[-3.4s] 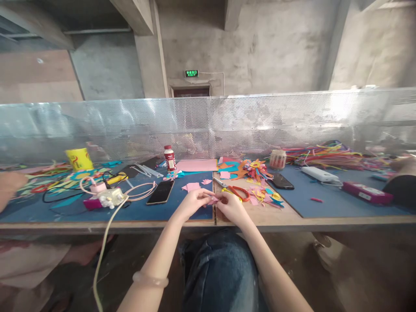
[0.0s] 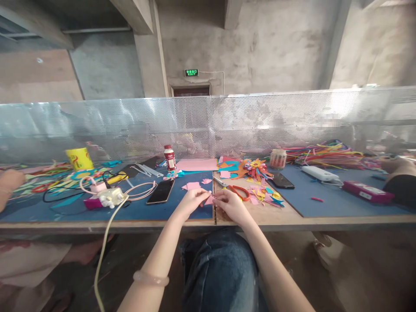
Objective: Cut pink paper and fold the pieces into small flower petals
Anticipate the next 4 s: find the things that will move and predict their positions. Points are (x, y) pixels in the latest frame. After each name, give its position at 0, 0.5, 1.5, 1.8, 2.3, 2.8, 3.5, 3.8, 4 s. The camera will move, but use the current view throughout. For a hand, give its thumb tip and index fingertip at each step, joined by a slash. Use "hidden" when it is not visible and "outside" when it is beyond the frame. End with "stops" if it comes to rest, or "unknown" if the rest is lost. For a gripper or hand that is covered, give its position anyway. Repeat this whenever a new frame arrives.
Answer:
left hand: (211, 191)/(212, 198) (211, 194)/(210, 197) (215, 200)/(214, 200) (214, 199)/(214, 200) (213, 198)/(212, 200) (212, 198)/(211, 200) (209, 193)/(210, 197) (210, 192)/(209, 197) (212, 192)/(212, 195)

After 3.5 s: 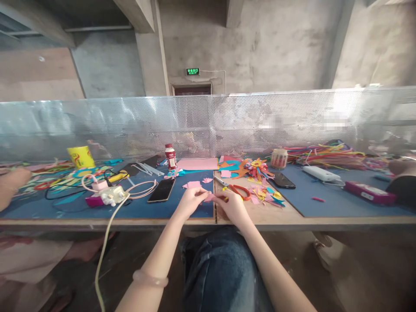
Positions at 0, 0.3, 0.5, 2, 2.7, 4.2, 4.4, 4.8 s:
small pink paper piece: (211, 197) (210, 197) (212, 196) (217, 193) (222, 193) stops
left hand: (210, 192)/(210, 196) (211, 191)/(210, 196) (213, 191)/(212, 194) (219, 188)/(220, 190) (224, 191)/(224, 190) (223, 191)/(226, 187) stops
right hand: (213, 198)/(212, 196) (217, 196)/(212, 196) (219, 196)/(214, 196) (224, 197)/(218, 193) (228, 192)/(223, 191) (226, 192)/(224, 196) (227, 192)/(223, 189) (226, 193)/(222, 189)

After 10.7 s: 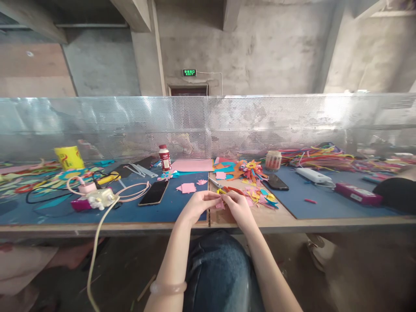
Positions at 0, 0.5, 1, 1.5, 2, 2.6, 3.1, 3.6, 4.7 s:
small pink paper piece: (220, 203) (219, 203) (220, 201) (212, 192) stops
left hand: (221, 200)/(222, 197) (221, 201)/(221, 196) (223, 202)/(225, 195) (215, 191)/(215, 189) (212, 192)/(212, 193) (219, 198)/(219, 198) (213, 193)/(214, 191) (213, 192)/(213, 194) (213, 192)/(214, 195)
right hand: (224, 195)/(223, 205) (222, 194)/(222, 204) (222, 195)/(220, 202) (218, 194)/(218, 203) (218, 192)/(216, 198) (218, 192)/(217, 197) (219, 189)/(215, 191) stops

